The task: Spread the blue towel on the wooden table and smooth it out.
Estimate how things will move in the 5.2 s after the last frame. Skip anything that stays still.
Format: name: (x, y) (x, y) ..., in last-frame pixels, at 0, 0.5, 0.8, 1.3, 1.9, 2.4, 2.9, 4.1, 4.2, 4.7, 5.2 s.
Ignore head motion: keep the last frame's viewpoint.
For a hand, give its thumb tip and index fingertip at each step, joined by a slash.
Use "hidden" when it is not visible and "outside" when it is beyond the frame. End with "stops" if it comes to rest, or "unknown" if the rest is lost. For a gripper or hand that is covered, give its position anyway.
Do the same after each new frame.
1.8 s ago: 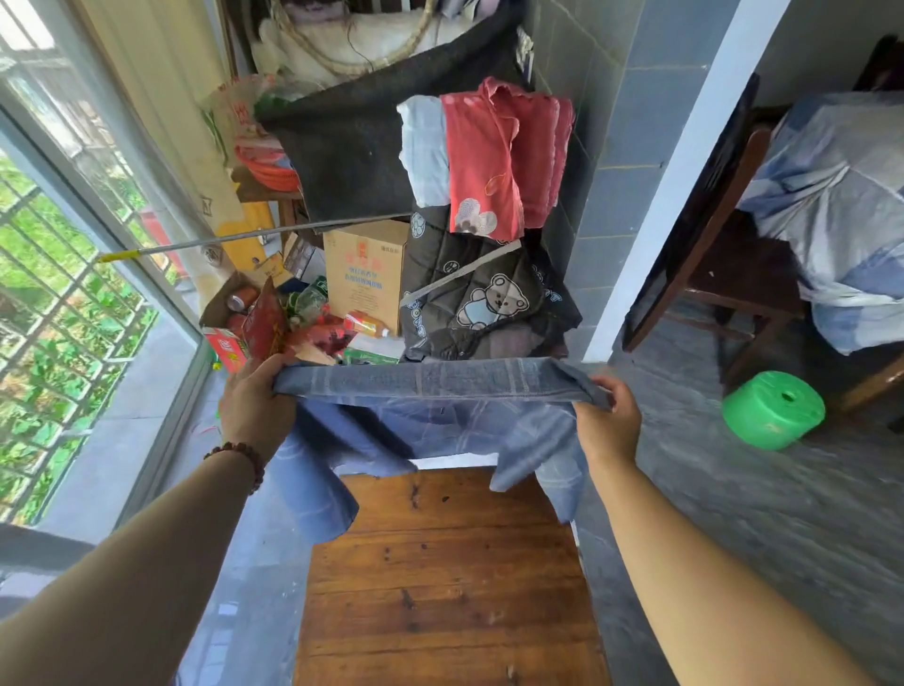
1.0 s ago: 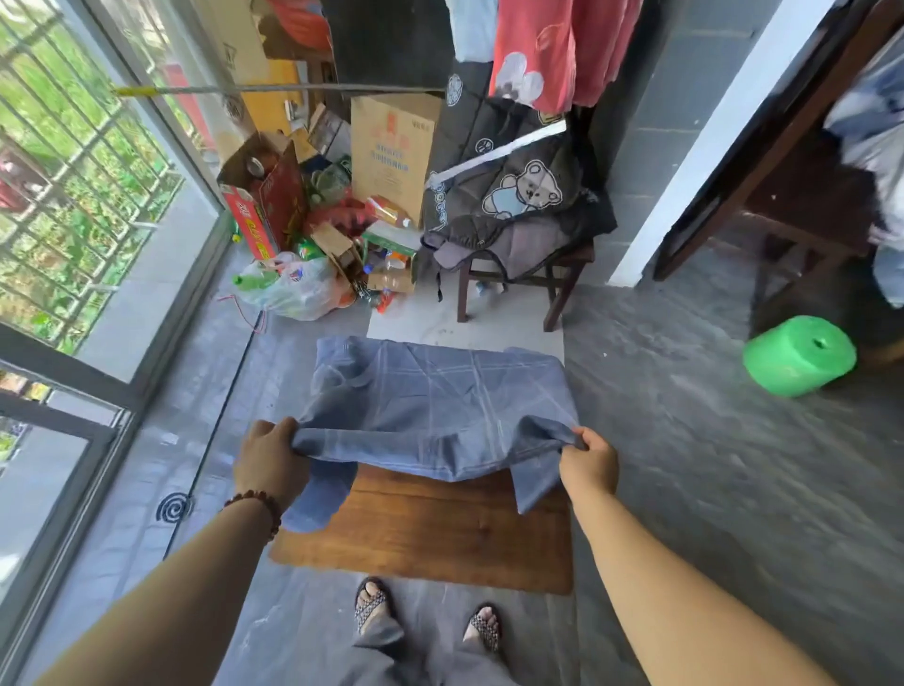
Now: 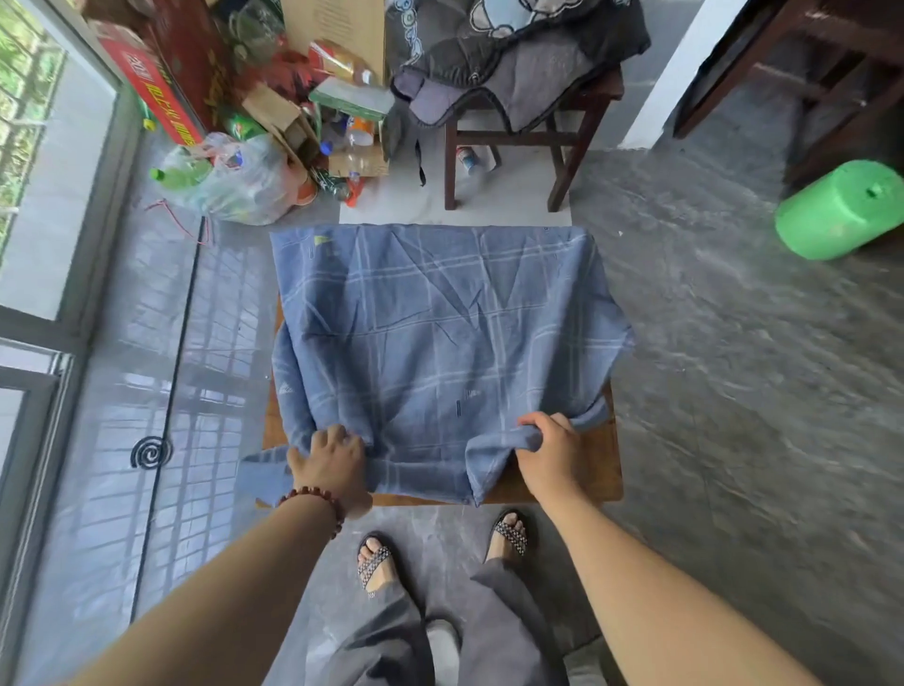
left hand: (358, 485)/(360, 441) (487, 416)/(493, 398) (486, 401)/(493, 414) (541, 443)/(519, 442) (575, 499)/(576, 484) (546, 461)/(541, 459) (509, 444)/(504, 433) (273, 416)/(299, 407) (261, 408)/(288, 403) (264, 362)/(294, 363) (280, 300)/(305, 307)
right hand: (525, 446)/(516, 428) (507, 422)/(507, 399) (551, 403)/(536, 420) (562, 402)/(584, 411) (633, 476)/(636, 479) (586, 437)/(597, 475) (525, 428)/(522, 431) (313, 407)/(311, 401) (302, 409)/(301, 403) (316, 375)/(317, 366) (312, 328)/(317, 321)

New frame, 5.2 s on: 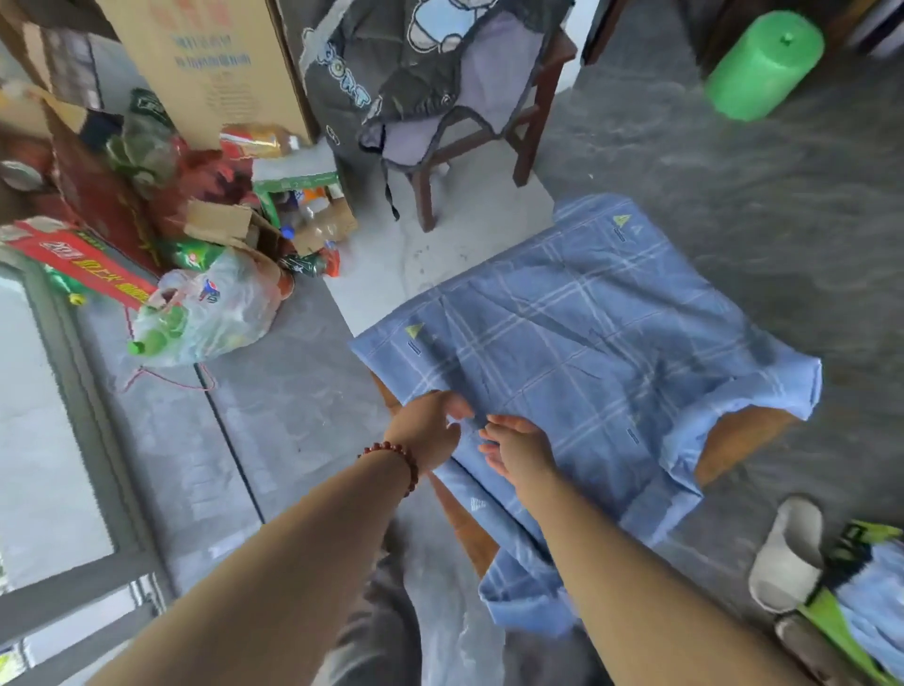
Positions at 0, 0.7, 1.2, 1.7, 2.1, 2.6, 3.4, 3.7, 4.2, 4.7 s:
blue plaid towel: (579, 375) (579, 375) (563, 386) (569, 382) (560, 390) (555, 391) (551, 390) (554, 384) (550, 384) (539, 392)
left hand: (448, 420)/(469, 412) (452, 462)/(470, 465) (430, 466)/(446, 463) (416, 466)/(434, 461) (413, 485)/(450, 454) (412, 455)/(444, 455) (420, 459)/(430, 455) (415, 450)/(421, 435) (379, 416)/(396, 412) (371, 448)/(377, 447)
right hand: (486, 428)/(485, 418) (503, 498)/(503, 490) (452, 498)/(467, 477) (466, 505)/(478, 484) (453, 514)/(453, 510) (433, 521)/(455, 519) (437, 492)/(443, 473) (454, 497)/(440, 494) (436, 505)/(431, 515) (432, 524)/(426, 497)

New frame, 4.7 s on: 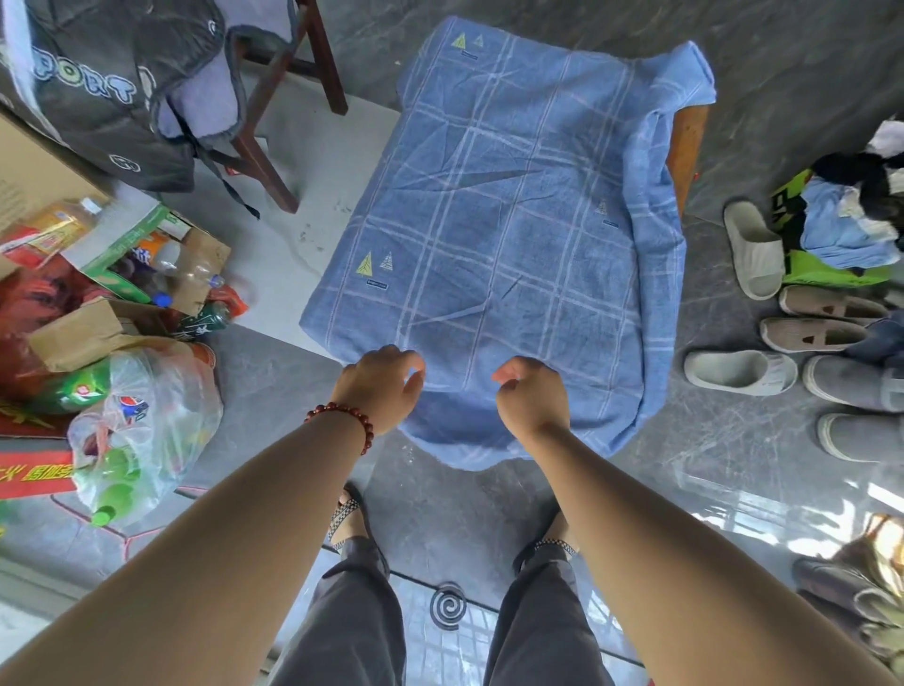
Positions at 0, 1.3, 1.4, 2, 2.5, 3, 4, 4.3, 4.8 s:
blue plaid towel: (508, 240) (503, 232) (503, 232) (503, 232) (503, 232) (503, 232) (503, 232) (505, 233) (523, 229)
left hand: (418, 367)/(421, 368) (621, 265)/(611, 252) (620, 251)/(610, 238) (566, 166)/(553, 154) (596, 172)/(583, 171) (622, 225)/(610, 223) (665, 248)/(644, 244) (659, 214)/(613, 217) (701, 186)/(699, 199)
right hand: (520, 386)/(496, 374) (661, 269)/(651, 260) (654, 257)/(644, 250) (598, 164)/(586, 161) (632, 150)/(612, 149) (645, 188)/(611, 193) (673, 206)/(629, 214) (656, 177)/(610, 181) (700, 156)/(692, 157)

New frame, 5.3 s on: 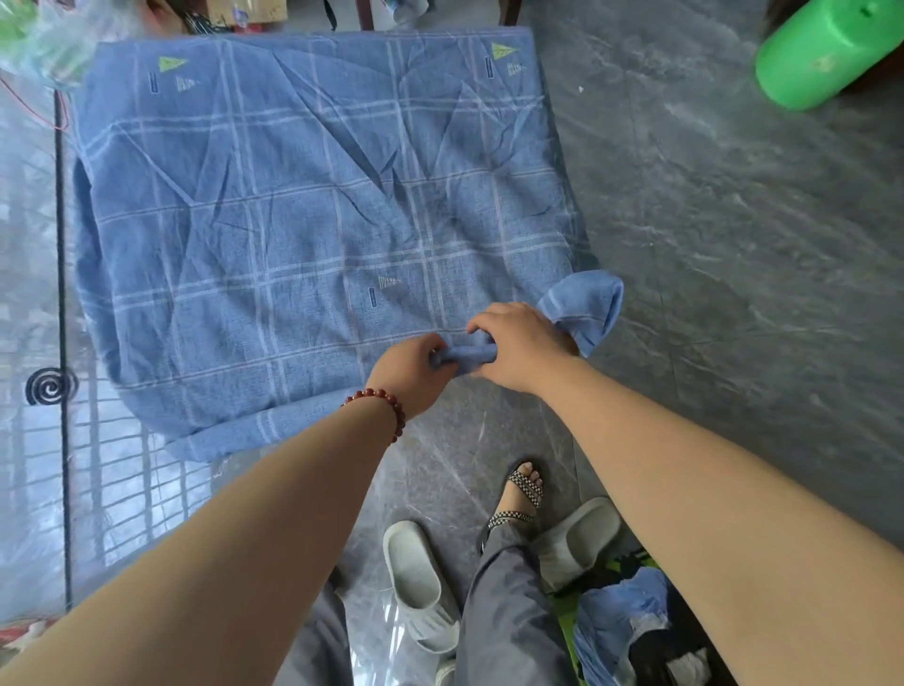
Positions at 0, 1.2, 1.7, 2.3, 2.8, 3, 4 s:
blue plaid towel: (332, 226) (329, 237) (339, 245) stops
left hand: (454, 358)/(444, 360) (493, 386)/(486, 378) (483, 347)/(473, 335) (526, 234)/(496, 206) (469, 85)/(436, 54) (444, 66)/(410, 42) outside
right hand: (470, 366)/(466, 327) (505, 409)/(506, 377) (491, 365)/(495, 340) (525, 245)/(525, 223) (490, 90)/(482, 77) (476, 62)/(462, 55) outside

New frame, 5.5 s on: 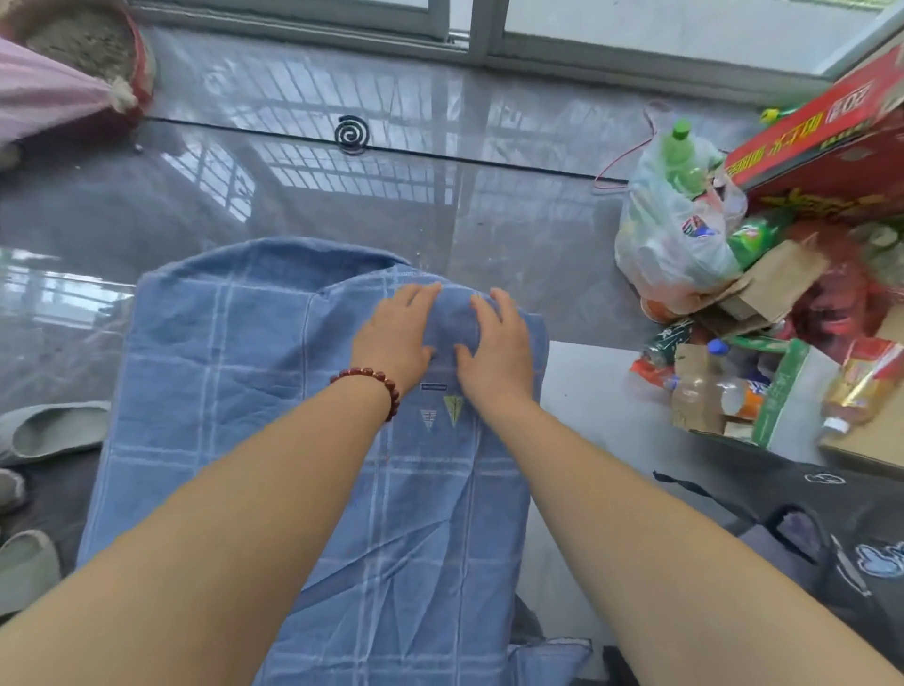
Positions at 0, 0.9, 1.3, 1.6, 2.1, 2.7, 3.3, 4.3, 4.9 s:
left hand: (431, 346)/(433, 282) (444, 344)/(442, 343) (430, 335)/(449, 333) (426, 347)/(442, 338) (409, 343)/(424, 342) (421, 347)/(408, 371) (421, 390)/(405, 356) (423, 337)/(432, 330) (452, 311)/(447, 236)
right hand: (464, 343)/(474, 300) (470, 340)/(467, 337) (472, 347)/(467, 347) (463, 352)/(465, 353) (425, 370)/(437, 345) (447, 355)/(458, 382) (433, 369)/(459, 363) (480, 422)/(482, 409) (572, 326)/(587, 300)

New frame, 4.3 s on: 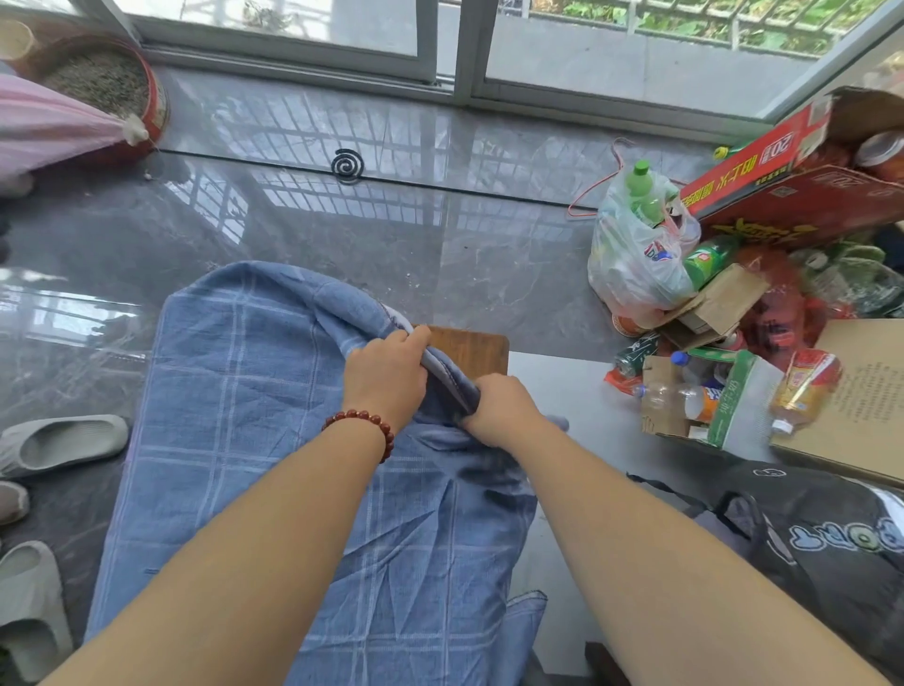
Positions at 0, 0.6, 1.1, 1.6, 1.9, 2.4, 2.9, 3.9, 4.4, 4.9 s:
blue plaid towel: (325, 484) (334, 469) (316, 504) (316, 504) (316, 504) (320, 528) (315, 525) (300, 549) (290, 567) (274, 584)
left hand: (415, 347)/(422, 342) (439, 326)/(435, 265) (442, 370)/(431, 322) (426, 413)/(415, 374) (389, 449)/(386, 402) (329, 481)/(312, 432) (323, 502)/(310, 450) (193, 611)/(203, 584) (134, 632)/(93, 603) (81, 646)/(75, 641)
right hand: (464, 420)/(465, 409) (539, 337)/(551, 316) (488, 374)/(491, 352) (455, 429)/(463, 404) (420, 459)/(431, 420) (366, 491)/(381, 441) (368, 517)/(388, 467) (273, 651)/(297, 617) (260, 685)/(274, 653) outside

